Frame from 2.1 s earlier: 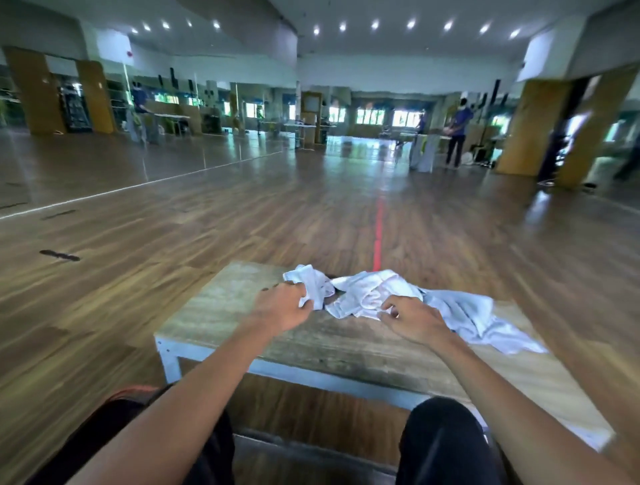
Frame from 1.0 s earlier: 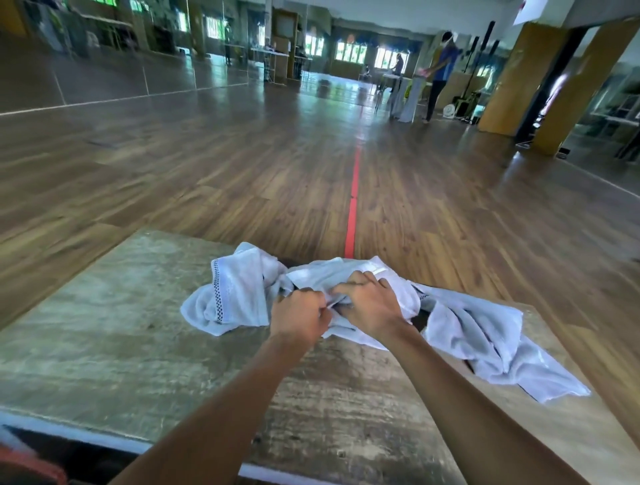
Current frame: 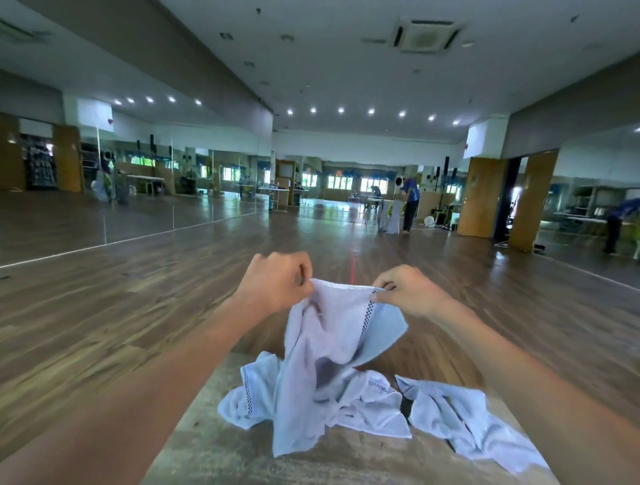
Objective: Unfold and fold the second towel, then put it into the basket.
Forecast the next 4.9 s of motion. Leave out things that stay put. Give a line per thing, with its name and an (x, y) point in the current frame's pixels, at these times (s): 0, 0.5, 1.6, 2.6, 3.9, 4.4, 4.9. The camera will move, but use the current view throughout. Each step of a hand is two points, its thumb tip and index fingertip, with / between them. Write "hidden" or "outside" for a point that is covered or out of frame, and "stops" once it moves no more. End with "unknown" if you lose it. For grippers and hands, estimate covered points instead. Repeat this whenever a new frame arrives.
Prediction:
white towel with checkered stripe: (322, 350) (382, 421) (346, 404) (349, 365) (380, 303) (400, 260) (394, 352)
left hand: (307, 281)/(307, 275) (358, 324)/(357, 327) (377, 283)/(376, 287) (312, 226)/(312, 233) (292, 138)/(295, 142) (304, 68)/(306, 71) (275, 204)/(279, 211)
right hand: (370, 298)/(370, 299) (378, 318)/(383, 315) (384, 310)/(388, 310) (437, 319)/(439, 323) (516, 163)/(507, 168) (570, 77)/(561, 75) (566, 233)/(553, 237)

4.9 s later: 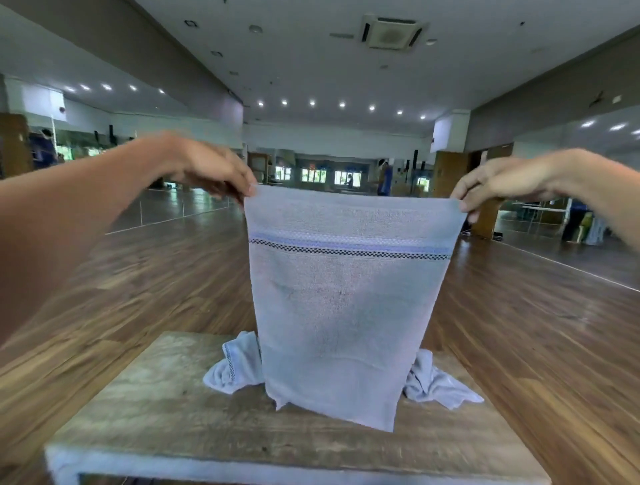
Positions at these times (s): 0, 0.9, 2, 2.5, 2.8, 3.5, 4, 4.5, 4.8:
white towel with checkered stripe: (345, 305) (324, 461) (331, 459) (331, 462) (329, 454) (321, 406) (326, 351) (327, 390) (321, 434)
left hand: (249, 194)/(253, 199) (253, 423)/(255, 425) (275, 403)/(279, 404) (279, 407)/(278, 409) (270, 401)/(274, 404) (241, 345)/(243, 347) (254, 277)/(256, 278) (243, 388)/(245, 387) (247, 429)/(249, 429)
right hand: (461, 212)/(454, 215) (402, 433)/(394, 430) (395, 427)/(393, 425) (398, 426)/(396, 427) (403, 423)/(398, 428) (406, 351)/(404, 353) (402, 286)/(396, 289) (412, 390)/(403, 387) (401, 442)/(397, 443)

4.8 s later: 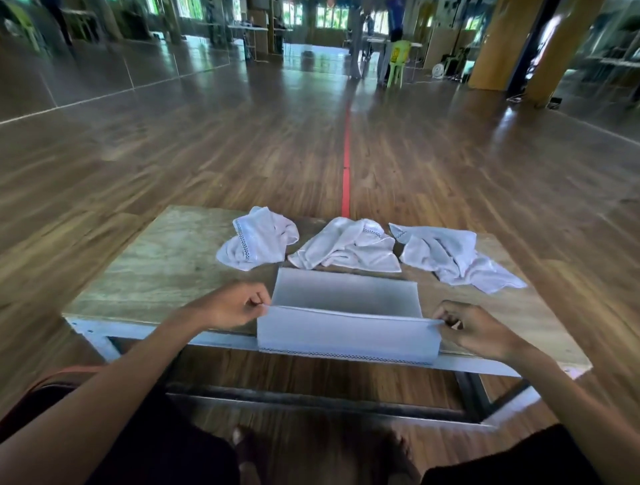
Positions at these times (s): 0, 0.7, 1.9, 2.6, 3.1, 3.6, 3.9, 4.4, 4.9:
white towel with checkered stripe: (348, 318) (348, 304) (351, 264) (352, 306) (355, 315) (348, 303) stops
left hand: (265, 310)/(268, 310) (283, 267)/(287, 270) (272, 231)/(276, 228) (273, 323)/(275, 313) (307, 309)/(300, 280) (313, 289)/(300, 267) (341, 299)/(329, 274) (304, 307)/(293, 281) (287, 299)/(274, 284)
right hand: (439, 329)/(435, 331) (418, 283)/(411, 280) (438, 254)/(438, 249) (442, 340)/(438, 330) (416, 319)/(414, 310) (380, 298)/(398, 278) (349, 297)/(362, 275) (390, 309)/(404, 286) (381, 281)/(385, 268)

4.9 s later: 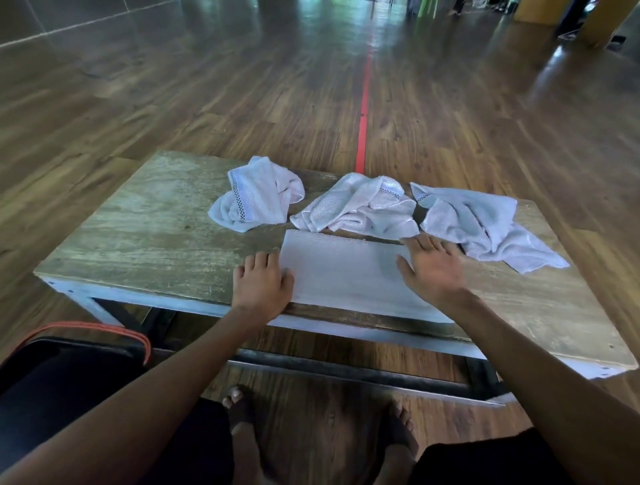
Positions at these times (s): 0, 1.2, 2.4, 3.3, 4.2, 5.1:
white towel with checkered stripe: (355, 277) (350, 268) (352, 271) (358, 292) (363, 302) (363, 298)
left hand: (287, 269)/(273, 250) (275, 266)/(269, 282) (378, 315)/(383, 301) (344, 291)/(336, 263) (322, 263)/(320, 253) (319, 258)/(318, 260)
right hand: (399, 254)/(404, 238) (297, 209)/(290, 210) (391, 252)/(390, 250) (383, 267)/(381, 240) (395, 263)/(395, 245) (382, 261)/(385, 258)

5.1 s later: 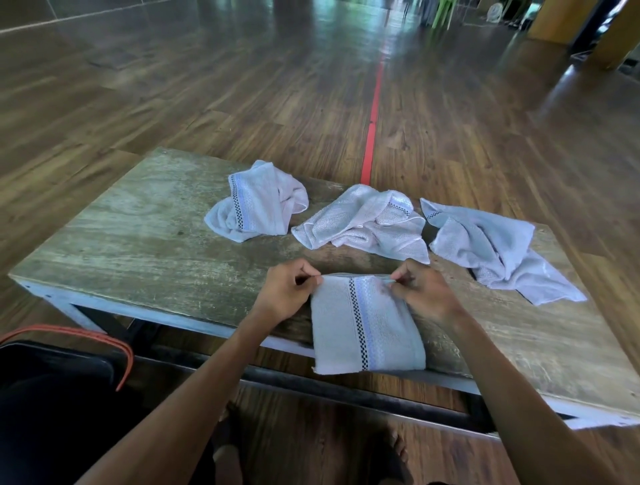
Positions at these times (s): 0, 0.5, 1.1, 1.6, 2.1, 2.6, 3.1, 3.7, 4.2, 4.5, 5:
left hand: (319, 277)/(318, 280) (325, 279)/(324, 270) (327, 269)/(329, 268) (324, 268)/(326, 267) (330, 272)/(333, 274) (343, 271)/(346, 275) (337, 266)/(339, 270) (312, 269)/(312, 271) (327, 364)/(326, 344) (337, 368)/(336, 356) (336, 355)/(327, 367)
right hand: (387, 284)/(391, 282) (387, 290)/(382, 273) (391, 270)/(387, 266) (389, 268)/(388, 262) (390, 279)/(386, 275) (394, 277)/(399, 276) (393, 277)/(400, 278) (345, 303)/(362, 267) (335, 297)/(350, 263) stops

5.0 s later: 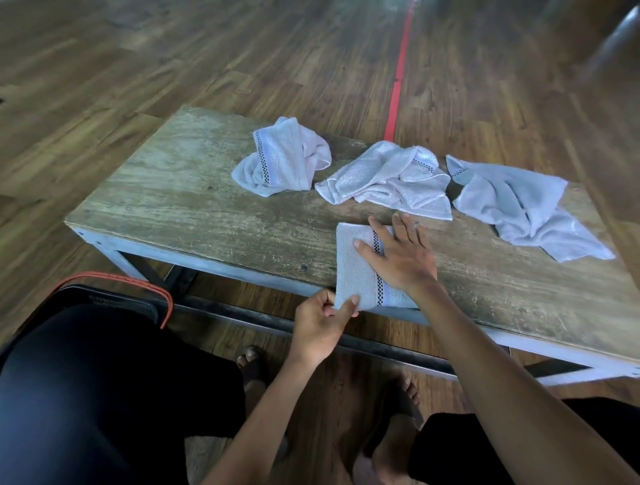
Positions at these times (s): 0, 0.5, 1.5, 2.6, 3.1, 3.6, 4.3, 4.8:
white towel with checkered stripe: (375, 267) (374, 265) (384, 265) (377, 261) (383, 261) (388, 269) (310, 232) outside
left hand: (357, 297)/(349, 309) (351, 298)/(327, 287) (406, 273)/(395, 235) (367, 253)/(352, 220) (353, 247)/(336, 223) (362, 252)/(346, 224) (251, 215)/(232, 170) outside
right hand: (358, 242)/(373, 216) (358, 241)/(375, 214) (414, 293)/(419, 297) (393, 249)/(411, 223) (412, 252)/(422, 266) (432, 252)/(439, 248) (369, 206)/(365, 173) (42, 228)/(11, 197)

